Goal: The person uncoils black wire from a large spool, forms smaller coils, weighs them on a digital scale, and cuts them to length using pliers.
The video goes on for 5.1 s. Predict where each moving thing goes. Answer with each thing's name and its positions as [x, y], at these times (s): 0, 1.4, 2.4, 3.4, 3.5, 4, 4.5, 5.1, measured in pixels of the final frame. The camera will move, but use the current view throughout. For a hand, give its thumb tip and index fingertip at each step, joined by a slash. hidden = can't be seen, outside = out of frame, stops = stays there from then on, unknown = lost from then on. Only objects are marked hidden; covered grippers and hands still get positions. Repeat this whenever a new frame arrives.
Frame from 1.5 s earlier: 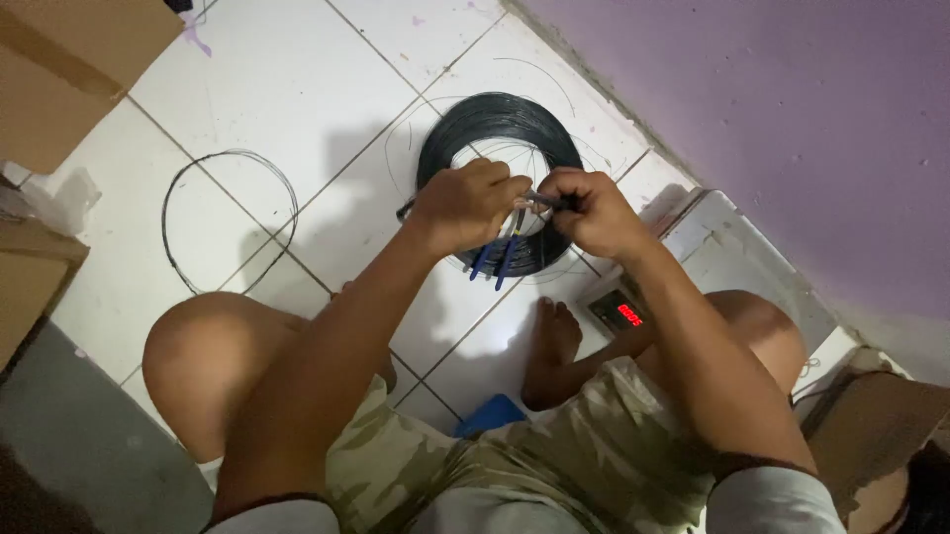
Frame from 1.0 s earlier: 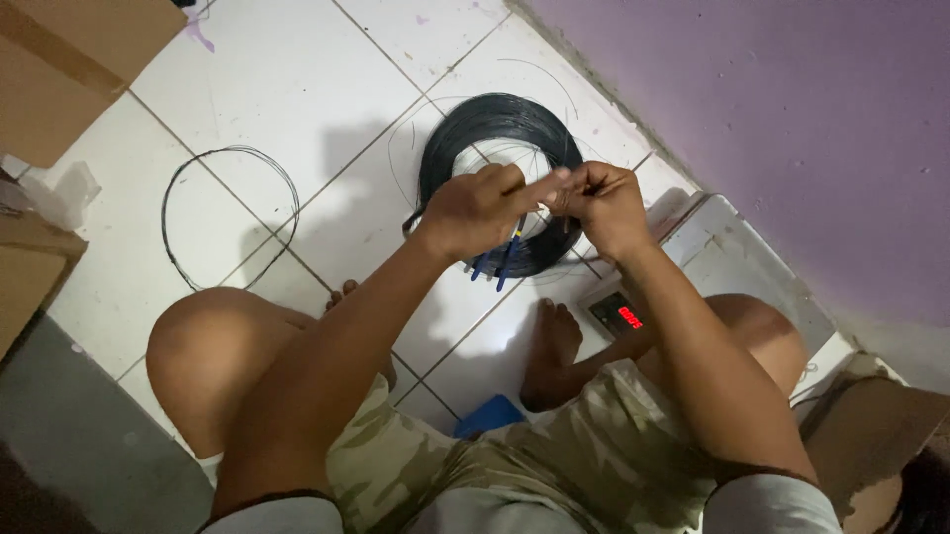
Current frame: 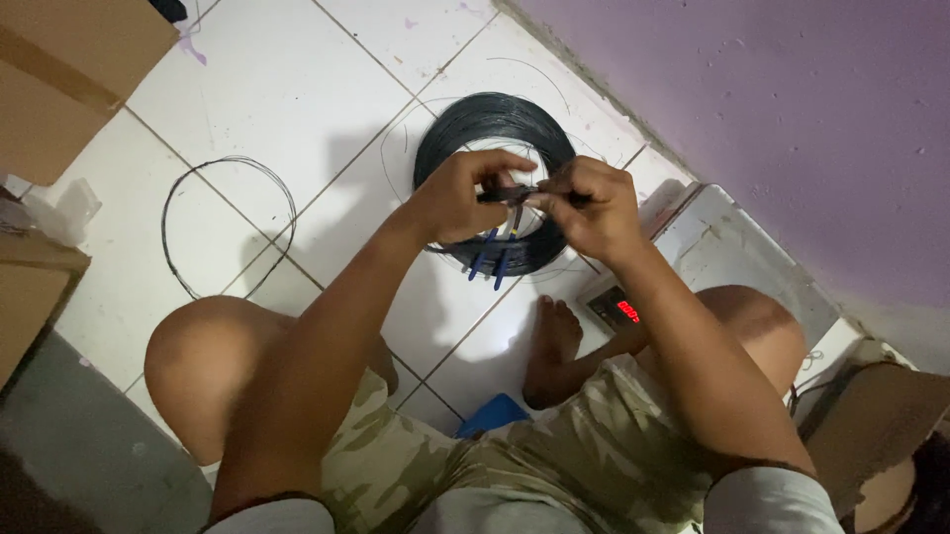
thin tied coil of black wire: [505, 208] [497, 210] [507, 217] [502, 211] [499, 207] [512, 196] [485, 192] [466, 168]
left hand: [502, 210]/[532, 167] [527, 185]/[524, 163] [505, 210]/[538, 189] [534, 187]/[538, 184] [532, 187]/[537, 183] [504, 163]/[496, 149] [529, 182]/[529, 172] [481, 162]/[477, 144]
right hand: [528, 196]/[541, 194] [534, 192]/[545, 185] [540, 194]/[541, 193] [545, 191]/[554, 158] [546, 188]/[555, 155] [560, 185]/[576, 138] [538, 185]/[545, 168] [542, 158]/[546, 147]

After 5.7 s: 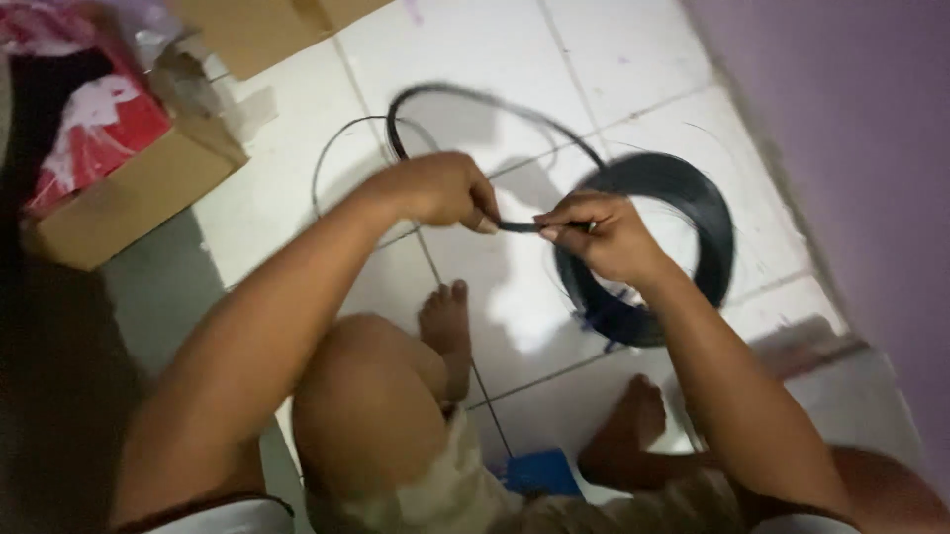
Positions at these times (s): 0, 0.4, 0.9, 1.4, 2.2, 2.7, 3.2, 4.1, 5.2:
thin tied coil of black wire: [500, 157] [422, 155] [422, 181] [413, 179] stops
blue-handled pliers: [612, 314] [612, 314] [612, 314] [612, 314] [612, 314] [682, 314] [720, 381] [692, 346] [692, 346]
left hand: [493, 228]/[501, 223] [432, 240]/[435, 240] [458, 259]/[457, 238] [568, 258]/[573, 215] [640, 346]/[625, 285] [645, 348]/[662, 302] [616, 366]/[663, 328] [624, 322]/[624, 319] [590, 311]/[590, 302]
right hand: [539, 234]/[537, 225] [463, 223]/[462, 230] [470, 238]/[469, 235] [578, 244]/[588, 232] [655, 348]/[671, 304] [668, 318]/[694, 307] [702, 369]/[725, 369] [663, 348]/[683, 313] [615, 353]/[630, 309]

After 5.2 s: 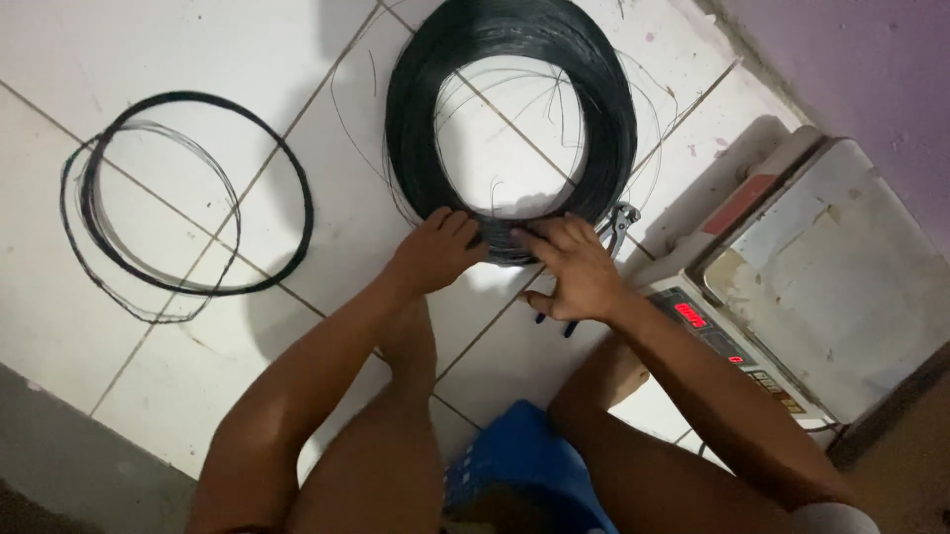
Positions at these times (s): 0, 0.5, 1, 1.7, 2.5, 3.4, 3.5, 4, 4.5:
left hand: [482, 252]/[477, 243] [493, 264]/[490, 238] [478, 243]/[480, 230] [472, 248]/[467, 236] [472, 269]/[482, 243] [511, 303]/[520, 239] [496, 283]/[506, 250] [484, 254]/[488, 229] [518, 239]/[521, 210]
right hand: [523, 297]/[515, 240] [570, 260]/[569, 232] [563, 245]/[549, 217] [574, 246]/[572, 237] [569, 236]/[559, 220] [590, 244]/[600, 229] [595, 249]/[591, 233] [574, 234]/[562, 218] [586, 214]/[571, 183]

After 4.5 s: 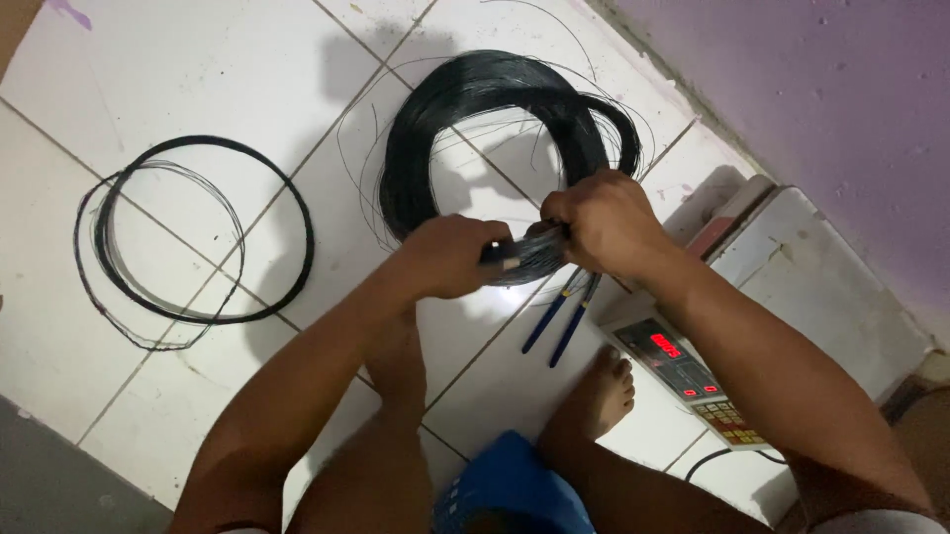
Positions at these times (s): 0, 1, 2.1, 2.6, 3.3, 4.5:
thicker loose coil of black wire: [517, 181] [485, 139] [525, 128] [532, 193] [515, 184] [504, 150]
left hand: [505, 270]/[508, 246] [482, 192]/[469, 178] [518, 163]/[500, 121] [522, 287]/[523, 277] [486, 280]/[471, 280] [448, 205]/[442, 183]
right hand: [567, 250]/[553, 223] [510, 167]/[497, 156] [547, 137]/[546, 111] [587, 275]/[574, 259] [595, 204]/[677, 140] [557, 100]/[581, 36]

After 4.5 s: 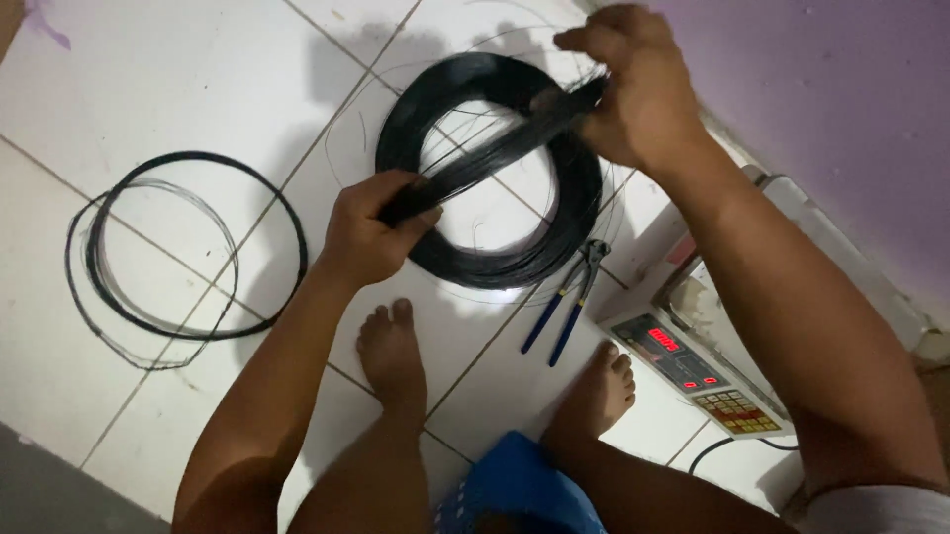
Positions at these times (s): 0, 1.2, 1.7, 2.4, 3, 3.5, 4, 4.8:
thicker loose coil of black wire: [490, 156] [489, 111] [487, 110] [453, 86] [476, 99] [456, 93] [427, 128] [448, 205]
left hand: [436, 213]/[429, 192] [437, 145]/[414, 127] [430, 114]/[416, 121] [385, 80]/[376, 111] [418, 103]/[399, 125] [393, 102]/[377, 137] [350, 141]/[370, 186] [434, 251]/[395, 238]
right hand: [540, 103]/[561, 37] [571, 121]/[584, 120] [576, 121]/[578, 112] [672, 147]/[676, 172] [539, 285]/[546, 290] [541, 279]/[547, 215] [574, 205]/[610, 146] [608, 243]/[681, 203]

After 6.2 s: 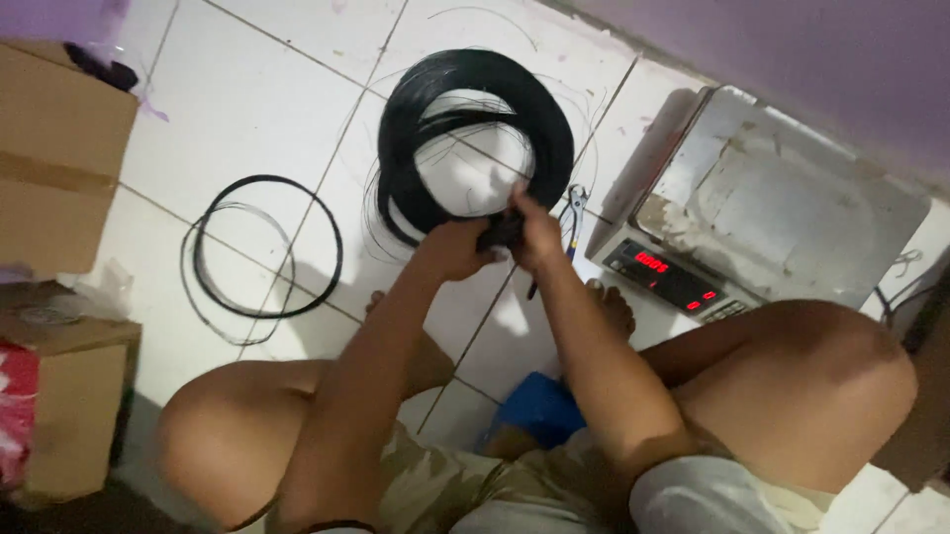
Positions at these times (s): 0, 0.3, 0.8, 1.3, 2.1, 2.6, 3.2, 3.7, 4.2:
thicker loose coil of black wire: [453, 181] [479, 187] [411, 242] [418, 225] [434, 218] [423, 226] [403, 231] [412, 236] [418, 230]
left hand: [502, 257]/[494, 238] [499, 262]/[476, 229] [457, 306]/[471, 315] [477, 259]/[486, 270] [496, 255]/[494, 286] [484, 272]/[480, 298] [453, 279]/[454, 290] [460, 282]/[460, 296] [476, 272]/[474, 285]
right hand: [509, 186]/[514, 199] [511, 149]/[498, 179] [402, 254]/[423, 255] [464, 213]/[491, 191] [532, 233]/[545, 221] [502, 193]/[498, 192] [541, 201]/[534, 201] [565, 204]/[580, 196] [537, 274]/[563, 261]

